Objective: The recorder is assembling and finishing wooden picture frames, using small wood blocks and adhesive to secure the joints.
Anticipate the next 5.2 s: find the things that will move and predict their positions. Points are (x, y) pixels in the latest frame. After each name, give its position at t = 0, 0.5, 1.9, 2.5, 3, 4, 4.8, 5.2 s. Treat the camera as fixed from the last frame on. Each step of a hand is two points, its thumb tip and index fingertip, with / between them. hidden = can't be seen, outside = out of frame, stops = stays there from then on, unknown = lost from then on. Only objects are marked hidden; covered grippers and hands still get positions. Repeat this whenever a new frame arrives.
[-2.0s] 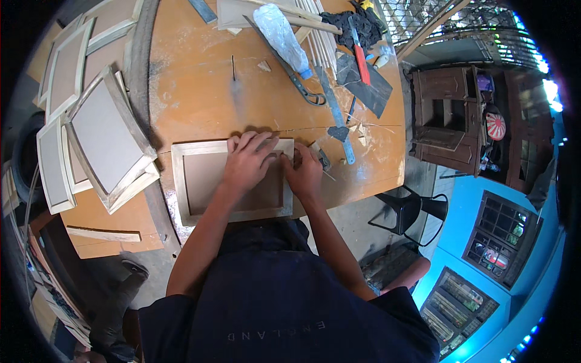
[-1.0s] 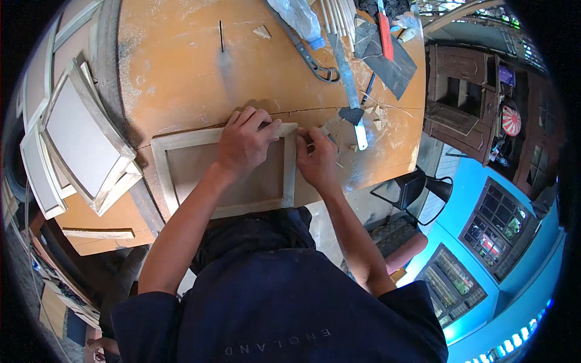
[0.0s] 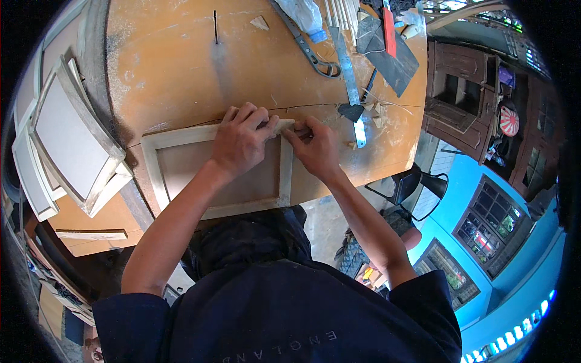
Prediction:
light wooden picture frame with brown backing: (220, 170) (220, 170) (221, 168) (222, 158) (220, 164) (242, 128) (237, 125) (224, 134)
small wooden sanding block: (327, 136) (327, 136) (327, 136) (327, 136) (327, 136) (335, 130) (301, 109) (290, 125)
worn folded gray sandpaper scrap: (331, 143) (331, 143) (331, 143) (331, 143) (331, 143) (337, 139) (306, 119) (294, 135)
left hand: (265, 134)/(273, 122) (264, 135)/(276, 120) (268, 133)/(275, 119) (232, 151)/(227, 130) (164, 185)/(153, 172) (183, 102)/(180, 80) (210, 161)/(203, 157) (201, 170)/(177, 152)
right hand: (286, 133)/(295, 130) (294, 123)/(298, 131) (298, 117)/(299, 122) (276, 148)/(289, 138) (278, 144)/(290, 135) (332, 139)/(341, 123) (302, 121)/(308, 107) (292, 140)/(293, 128)

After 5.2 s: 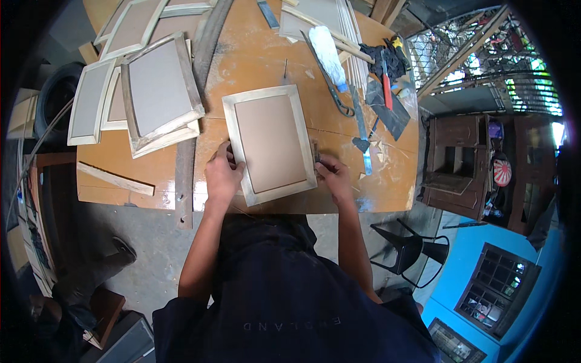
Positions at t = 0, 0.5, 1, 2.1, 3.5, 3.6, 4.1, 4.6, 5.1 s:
light wooden picture frame with brown backing: (270, 143) (269, 140) (269, 140) (266, 140) (275, 158) (272, 160) stops
small wooden sanding block: (316, 154) (317, 158) (310, 173) (326, 154) stops
dark sandpaper piece with pale green back: (361, 144) (361, 144) (361, 144) (366, 140) (324, 119) (307, 106) (296, 111) (299, 108) (316, 103)
worn folded gray sandpaper scrap: (318, 160) (317, 162) (313, 179) (351, 166) stops
left hand: (243, 165)/(230, 145) (287, 159)/(281, 140) (310, 167)/(310, 163) (312, 138)/(311, 126) (291, 131)/(282, 119) (293, 132)/(279, 109) unknown
right hand: (316, 165)/(317, 158) (323, 164)/(317, 154) (307, 186)/(313, 167) (360, 150)/(364, 143) (316, 132)/(314, 122) (308, 121)/(304, 109) (298, 128)/(294, 115) (304, 126)/(296, 119) (320, 124)/(313, 113)

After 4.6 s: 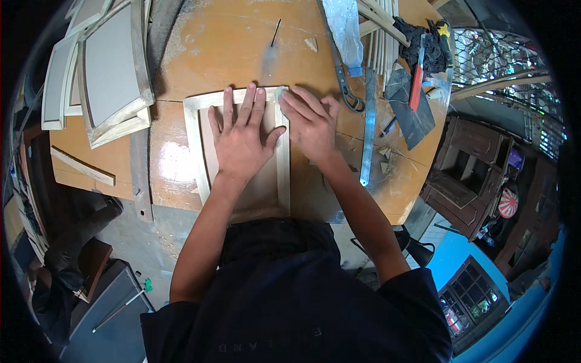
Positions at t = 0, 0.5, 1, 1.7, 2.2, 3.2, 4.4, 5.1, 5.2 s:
small wooden sanding block: (316, 153) (316, 153) (320, 137) (318, 134) (304, 140) (285, 160) (279, 202) (291, 199) (294, 197)
dark sandpaper piece with pale green back: (283, 94) (306, 95) (350, 146) (291, 156) (297, 159) (268, 190) (253, 229) (266, 224) (268, 223)
right hand: (293, 112)/(283, 101) (314, 114)/(306, 100) (352, 149)/(351, 139) (310, 138)/(323, 139) (302, 158)/(311, 135) (293, 179)/(293, 164) (290, 221)/(292, 199) (287, 215)/(284, 195) (290, 212)/(287, 191)

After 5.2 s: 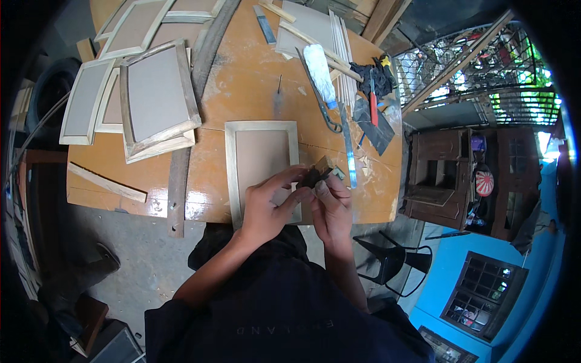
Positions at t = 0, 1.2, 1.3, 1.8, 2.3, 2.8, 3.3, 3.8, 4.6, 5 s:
small wooden sanding block: (318, 172) (318, 147) (310, 139) (297, 139) (293, 125) (295, 122) (291, 139) (297, 121) stops
dark sandpaper piece with pale green back: (310, 178) (318, 155) (312, 144) (300, 145) (296, 132) (299, 129) (295, 146) (302, 128) stops
left hand: (303, 193)/(300, 164) (297, 171)/(287, 143) (292, 156)/(279, 125) (291, 164)/(277, 126) (286, 162)/(275, 124) (290, 163)/(278, 125) (288, 161)/(275, 126) (290, 159)/(277, 122) (291, 162)/(278, 124) (285, 160)/(276, 122)
right hand: (316, 185)/(312, 170) (316, 152)/(316, 144) (310, 144)/(314, 135) (294, 143)/(298, 135) (290, 131)/(296, 121) (292, 129)/(299, 122) (289, 145)/(296, 139) (294, 126)/(301, 122) stops

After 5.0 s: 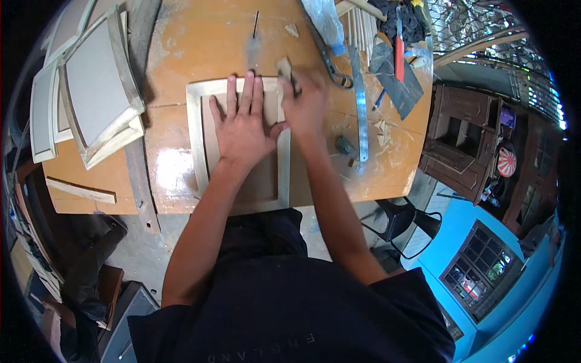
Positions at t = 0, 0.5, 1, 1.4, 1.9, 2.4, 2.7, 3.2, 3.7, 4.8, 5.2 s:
small wooden sanding block: (288, 74) (287, 71) (282, 100) (290, 74) (279, 96) (286, 86) (281, 91) (293, 66) (293, 74) (291, 83) (294, 74)
dark sandpaper piece with pale green back: (294, 83) (293, 80) (287, 109) (296, 85) (285, 106) (292, 96) (287, 102) (300, 76) (300, 86) (297, 94) (301, 87)
right hand: (285, 83)/(291, 76) (285, 80)/(293, 71) (281, 104)/(286, 97) (286, 84)/(293, 74) (278, 106)/(286, 98) (282, 96)/(291, 89) (280, 94)/(289, 87) (290, 73)/(300, 68) (288, 82)/(298, 76) (286, 85)/(296, 78) (288, 92)/(296, 84)

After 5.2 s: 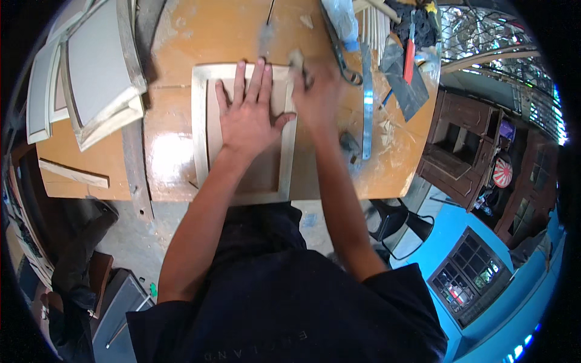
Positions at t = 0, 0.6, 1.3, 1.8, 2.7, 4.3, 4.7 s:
light wooden picture frame with brown backing: (244, 133) (244, 133) (246, 126) (246, 126) (246, 126) (246, 126) (257, 120)
small wooden sanding block: (299, 65) (332, 124) (323, 117) (346, 115) stops
dark sandpaper piece with pale green back: (306, 78) (336, 138) (344, 124) (351, 112) stops
left hand: (287, 115)/(267, 66) (288, 111)/(270, 63) (184, 140)/(168, 124) (174, 155)/(163, 135) (191, 162)/(161, 141) (191, 147)/(168, 127) (197, 142)/(175, 123)
right hand: (292, 83)/(300, 75) (325, 130)/(333, 124) (311, 116)/(321, 99) (283, 167)/(284, 160) (282, 123)/(288, 88) (290, 87)/(298, 70) (299, 129)/(314, 111)

